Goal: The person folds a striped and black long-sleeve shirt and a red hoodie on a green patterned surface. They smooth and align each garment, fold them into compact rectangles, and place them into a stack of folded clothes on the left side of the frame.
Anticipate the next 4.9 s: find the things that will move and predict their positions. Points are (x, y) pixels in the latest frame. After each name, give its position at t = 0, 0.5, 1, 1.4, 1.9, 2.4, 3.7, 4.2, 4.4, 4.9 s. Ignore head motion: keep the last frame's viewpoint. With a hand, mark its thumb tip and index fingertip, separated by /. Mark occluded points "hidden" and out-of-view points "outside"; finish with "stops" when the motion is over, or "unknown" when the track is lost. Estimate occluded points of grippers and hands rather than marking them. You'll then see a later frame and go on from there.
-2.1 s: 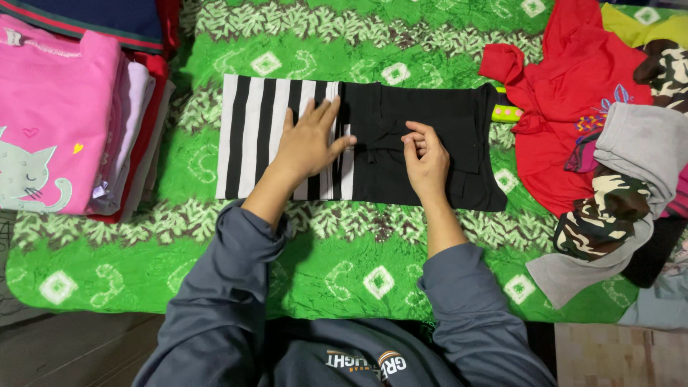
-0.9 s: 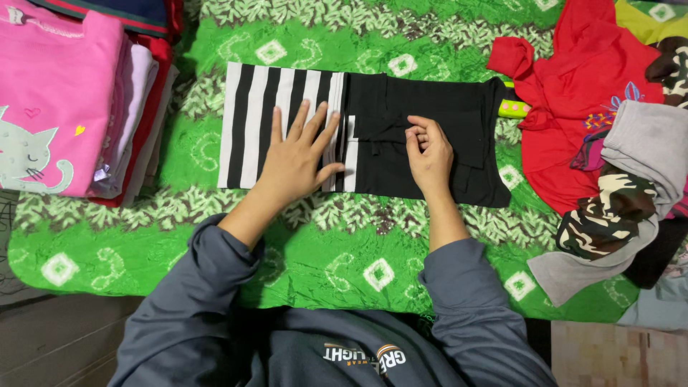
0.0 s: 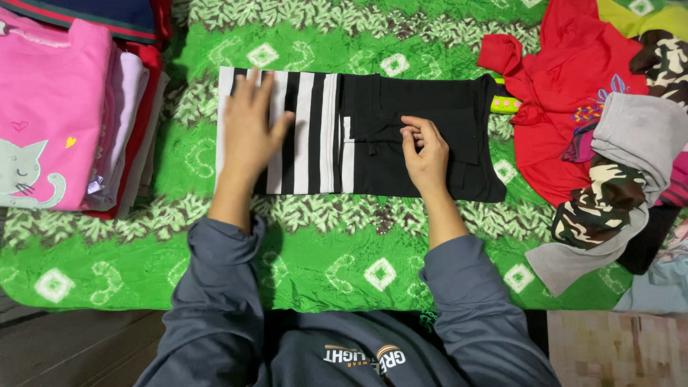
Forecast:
black and white striped shirt: (359, 134) (353, 134) (372, 132) (331, 116) (346, 131) (351, 131) (322, 125) (322, 114) (314, 77) (350, 109)
left hand: (291, 117)/(269, 74) (236, 132)/(227, 129) (314, 155)/(311, 102) (191, 93)/(202, 75) (286, 115)/(272, 84) (299, 141)/(292, 101) (311, 139)/(280, 98) (284, 93)/(281, 81) (289, 32)/(279, 9) (348, 162)/(372, 143)
right hand: (407, 131)/(406, 118) (406, 128)/(405, 115) (304, 122)/(307, 107) (268, 82)/(258, 65) (396, 117)/(395, 101) (399, 120)/(402, 104) (334, 155)/(357, 110) (352, 138)/(387, 104) (379, 119)/(399, 98) (433, 113)/(436, 100)

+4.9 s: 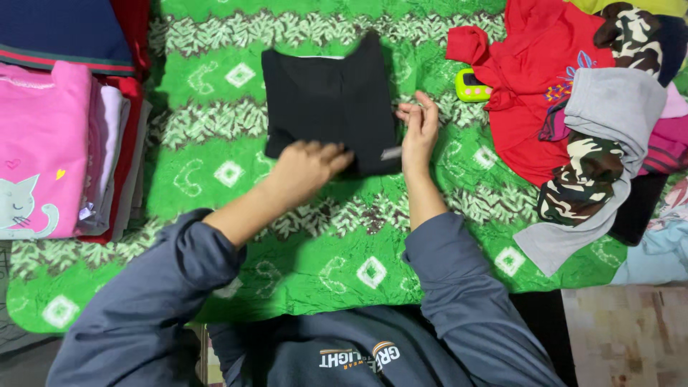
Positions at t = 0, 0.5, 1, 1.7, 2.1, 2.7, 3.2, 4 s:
left hand: (332, 162)/(353, 141) (318, 152)/(299, 113) (280, 133)/(270, 135) (273, 131)/(262, 110) (315, 147)/(298, 106) (308, 142)/(269, 102) (305, 145)/(287, 110) (288, 133)/(280, 117)
right hand: (414, 107)/(416, 94) (394, 113)/(396, 100) (388, 120)/(392, 105) (371, 117)/(371, 100) (328, 152)/(334, 114) (326, 158)/(336, 114) (363, 128)/(376, 99) (377, 126)/(390, 112)

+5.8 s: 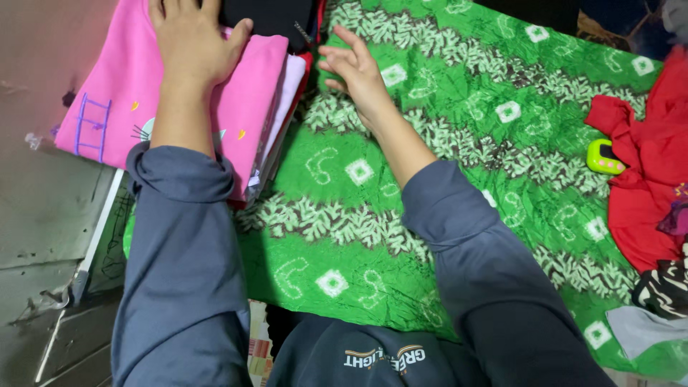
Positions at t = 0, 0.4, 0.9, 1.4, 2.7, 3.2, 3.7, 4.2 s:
black and white striped shirt: (263, 16) (379, 18) stops
red hoodie: (650, 167) (650, 167) (650, 167) (650, 167) (677, 169) (685, 147) (650, 148) (489, 137)
left hand: (247, 27)/outside (242, 41)/outside (470, 213)/(484, 162) (476, 223)/(491, 177) (468, 223)/(485, 177) unknown
right hand: (333, 58)/(337, 31) (416, 170)/(409, 149) (440, 196)/(443, 174) (448, 202)/(452, 189) (641, 209)/outside outside outside/(686, 198) (484, 187)/(499, 153)

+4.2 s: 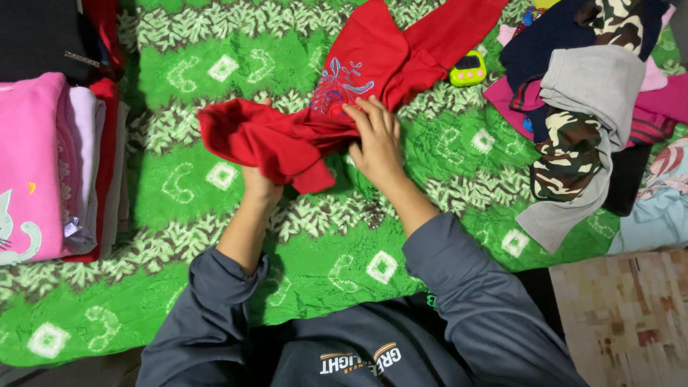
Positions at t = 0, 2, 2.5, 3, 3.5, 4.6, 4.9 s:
red hoodie: (349, 97) (328, 105) (315, 96) (318, 121) (323, 155) (336, 143) (334, 145)
left hand: (258, 127)/(263, 99) (212, 176)/(226, 171) (261, 140)/(251, 135) (181, 212)/(174, 172) (187, 232)/(192, 187) (252, 99)/(238, 71) (253, 101)/(243, 72)
right hand: (358, 147)/(352, 110) (375, 31)/outside (374, 179)/(359, 136) (464, 149)/(428, 126) (466, 191)/(452, 161) (395, 76)/(404, 43) (406, 103)/(418, 64)

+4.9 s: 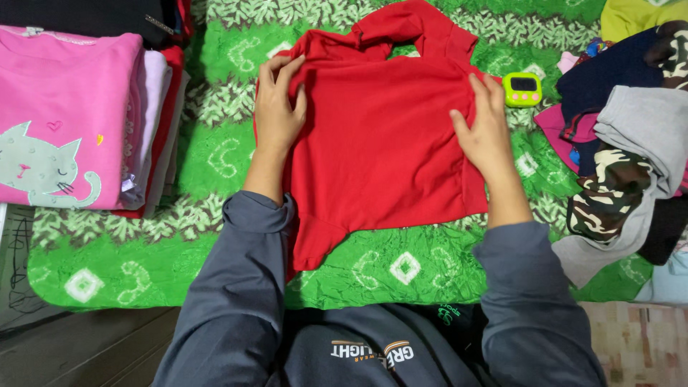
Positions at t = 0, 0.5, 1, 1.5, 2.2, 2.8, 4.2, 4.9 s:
left hand: (302, 88)/(299, 58) (262, 160)/(249, 139) (252, 168)/(245, 145) (262, 201)/(259, 180) (336, 129)/(309, 85) (339, 131)/(311, 86) (343, 132)/(308, 83) (328, 257)/(328, 222)
right hand: (454, 115)/(474, 78) (466, 187)/(484, 185) (494, 180)/(510, 170) (491, 206)/(503, 191) (383, 180)/(401, 135) (458, 85)/(471, 76) (432, 193)/(454, 152) (438, 237)/(425, 218)

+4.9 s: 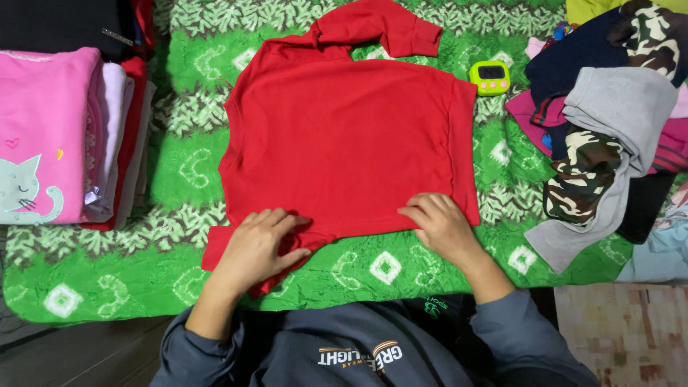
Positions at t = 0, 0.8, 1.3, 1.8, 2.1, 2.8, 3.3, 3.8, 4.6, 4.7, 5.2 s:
red hoodie: (346, 142) (331, 149) (338, 142) (341, 143) (343, 138) (346, 119) (345, 118) (347, 113) (344, 114) (345, 116) (354, 115)
left hand: (307, 254)/(305, 221) (248, 151)/(245, 122) (252, 158)/(254, 142) (235, 154)/(244, 143) (236, 146)/(251, 154) (253, 168)/(244, 157) (236, 184)/(233, 166) (230, 185)/(225, 176) (222, 175)/(212, 166) (218, 172)/(208, 162) (249, 168)/(236, 164)
right hand: (417, 229)/(402, 211) (327, 245)/(301, 233) (310, 198)/(306, 198) (283, 238)/(265, 217) (312, 195)/(303, 187) (436, 181)/(440, 148) (465, 163)/(472, 139) (465, 143)/(476, 121) (463, 146)/(474, 128) (466, 145)/(479, 126) (464, 149)/(473, 131)

